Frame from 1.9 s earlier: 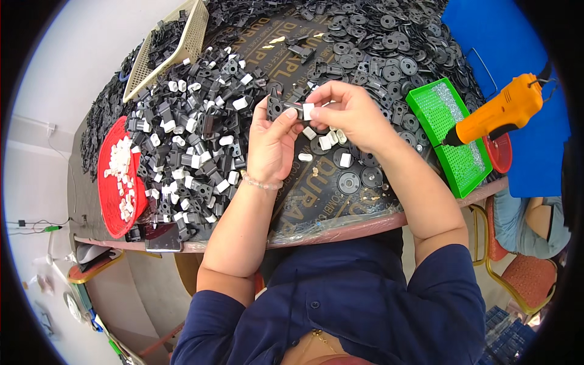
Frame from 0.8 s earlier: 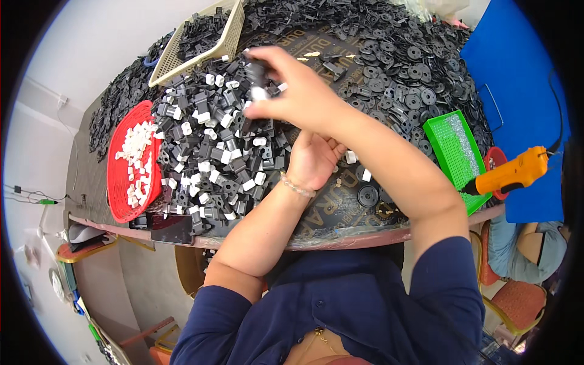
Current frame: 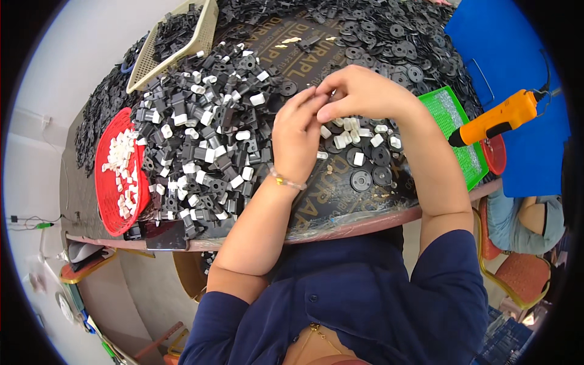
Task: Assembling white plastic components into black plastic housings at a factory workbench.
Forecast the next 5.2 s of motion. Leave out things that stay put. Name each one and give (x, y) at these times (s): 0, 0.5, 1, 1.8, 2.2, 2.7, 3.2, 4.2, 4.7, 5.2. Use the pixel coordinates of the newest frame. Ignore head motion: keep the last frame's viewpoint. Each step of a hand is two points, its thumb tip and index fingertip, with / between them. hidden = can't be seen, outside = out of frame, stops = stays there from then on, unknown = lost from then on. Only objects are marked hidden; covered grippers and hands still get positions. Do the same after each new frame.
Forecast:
black plastic housing: (315, 65) (312, 99) (309, 98) (311, 98) (322, 100) (327, 105) (292, 94) (296, 105) (311, 91) hidden
black plastic housing half: hidden hidden hidden (332, 92) (328, 99) (330, 104) hidden hidden hidden hidden
white plastic cap: hidden hidden hidden hidden hidden hidden (350, 122) (324, 104) (316, 113) hidden
left hand: (317, 114)/(320, 94) (305, 106)/(309, 105) (304, 105)/(304, 94) (305, 105)/(306, 94) (313, 108)/(316, 96) (328, 120)/(324, 107) (303, 108)/(297, 95) (314, 108)/(287, 90) (292, 100)/(315, 91) (271, 100)/(293, 96)
right hand: (326, 114)/(323, 101) (389, 80)/(393, 76) (385, 95)/(391, 87) (337, 104)/(331, 76) (332, 109)/(326, 82) (338, 101)/(334, 96) (353, 126)/(350, 114) (322, 103)/(321, 98) (305, 126)/(303, 75) (254, 33)/(248, 25)

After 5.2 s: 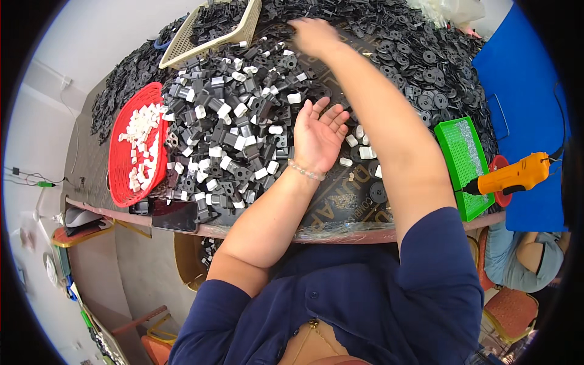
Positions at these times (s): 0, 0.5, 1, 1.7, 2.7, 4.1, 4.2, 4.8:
black plastic housing: hidden (344, 109) (342, 111) (343, 112) (360, 114) (328, 109) (327, 109) (316, 86)
black plastic housing half: hidden hidden (403, 100) (375, 109) (364, 112) hidden hidden hidden
white plastic cap: hidden hidden hidden hidden hidden (353, 115) (352, 115) (316, 106)
left hand: (307, 101)/(327, 102) (354, 120)/(348, 97) (337, 109)/(342, 98) (342, 114)/(345, 98) (359, 128)/(358, 115) (344, 116)/(321, 95) (344, 116)/(317, 95) (312, 102)/(340, 98)
right hand: (296, 35)/(292, 27) (364, 93)/(353, 81) (407, 107)/(402, 91) (369, 118)/(371, 106) (368, 118)/(366, 106) (353, 115)/(352, 107) (352, 117)/(352, 106) (306, 122)/(313, 71)

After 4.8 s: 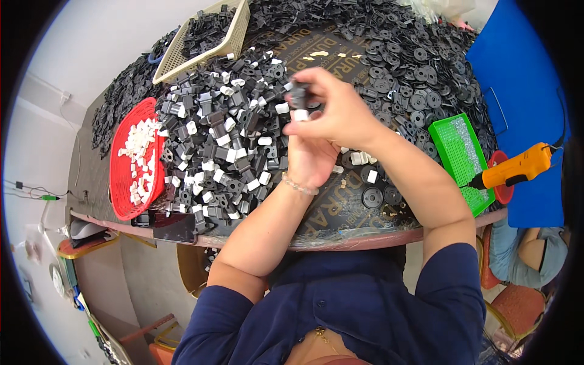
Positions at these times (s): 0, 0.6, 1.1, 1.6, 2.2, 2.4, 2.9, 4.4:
black plastic housing: hidden hidden (341, 120) (311, 112) (325, 110) (323, 114) (340, 119) (316, 109)
black plastic housing half: hidden hidden hidden (394, 101) (361, 108) (360, 103) (346, 118) hidden
left hand: (298, 111)/(327, 104) (288, 116)/(309, 115) (345, 132)/(339, 105) (308, 112)/(305, 98) (322, 115)/(320, 100) (319, 115)/(316, 106) (333, 121)/(336, 111) (320, 114)/(311, 94)
right hand: (291, 132)/(297, 80) (340, 90)/(341, 80) (362, 100)/(358, 96) (392, 109)/(395, 96) (361, 119)/(355, 98) (362, 112)/(361, 87) (352, 128)/(347, 103) (352, 118)/(345, 109)

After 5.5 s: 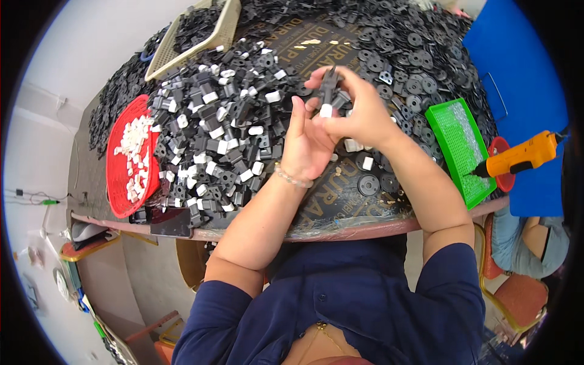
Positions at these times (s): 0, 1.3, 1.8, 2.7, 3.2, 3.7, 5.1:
black plastic housing: hidden (328, 103) (306, 100) (313, 97) (326, 101) (331, 101) (322, 95)
black plastic housing half: hidden hidden (380, 78) (334, 98) (331, 99) hidden hidden
left hand: (292, 96)/(324, 93) (327, 110)/(322, 94) (311, 101)/(305, 86) (313, 102)/(308, 83) (317, 104)/(321, 91) (331, 113)/(329, 104) (321, 105)/(316, 82)
right hand: (317, 121)/(314, 78) (378, 73)/(379, 59) (386, 78)/(381, 70) (338, 95)/(339, 86) (333, 101)/(330, 82) (340, 97)/(339, 91) (324, 124)/(316, 73)

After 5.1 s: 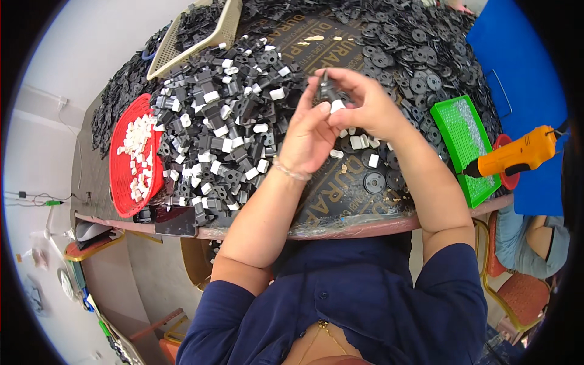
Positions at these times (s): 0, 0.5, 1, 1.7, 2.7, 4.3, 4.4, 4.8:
black plastic housing: hidden hidden hidden (338, 74) (319, 98) (342, 98) (344, 100) (346, 105)
black plastic housing half: hidden hidden hidden hidden (401, 112) (350, 99) (351, 99) hidden
left hand: (327, 102)/(321, 79) (312, 100)/(324, 89) (328, 111)/(331, 100) (319, 105)/(321, 94) (331, 109)/(319, 86) (340, 107)/(342, 89) (345, 111)/(346, 90) (343, 116)/(341, 109)
right hand: (330, 121)/(321, 69) (153, 81)/(156, 33) (331, 17)/outside (343, 77)/(339, 71) (410, 128)/(410, 114) (354, 111)/(349, 88) (355, 111)/(349, 88) (357, 105)/(355, 95)

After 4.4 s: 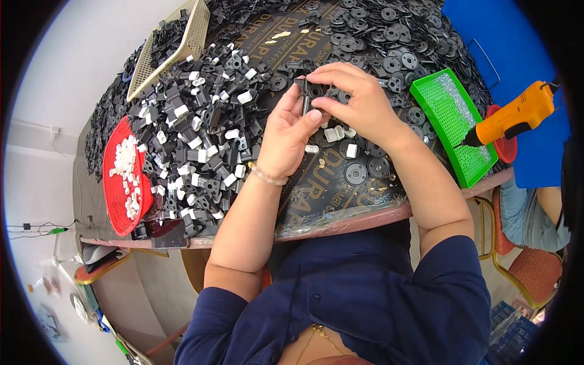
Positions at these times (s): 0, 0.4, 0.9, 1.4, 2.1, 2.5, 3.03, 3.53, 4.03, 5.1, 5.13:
black plastic housing: (308, 94) (313, 98) (275, 85) (278, 94) (296, 94) (151, 63) hidden hidden hidden hidden hidden
white plastic cap: hidden hidden (333, 134) (315, 100) (314, 111) (158, 79) hidden hidden hidden hidden hidden
black plastic housing: hidden hidden hidden hidden hidden hidden (316, 77) (308, 107) (301, 98) (306, 93) (309, 94)
black plastic housing half: hidden hidden hidden hidden hidden hidden hidden hidden (372, 76) (309, 91) (310, 93)
left hand: (311, 105)/(312, 83) (312, 111)/(310, 103) (278, 95)/(282, 88) (291, 100)/(274, 84) (297, 102)/(301, 87) (261, 92)/(289, 84) (256, 99)/(270, 93) (294, 97)/(312, 98) (287, 101)/(299, 89) (307, 103)/(313, 90) (310, 104)/(316, 91)
right hand: (321, 103)/(311, 80) (323, 97)/(322, 87) (334, 135)/(330, 125) (314, 99)/(311, 94) (305, 119)/(290, 74) (155, 97)/(154, 48) (321, 87)/(326, 73) (316, 112)/(308, 91) (375, 80)/(373, 68) (316, 115)/(305, 75) (316, 114)/(305, 76)

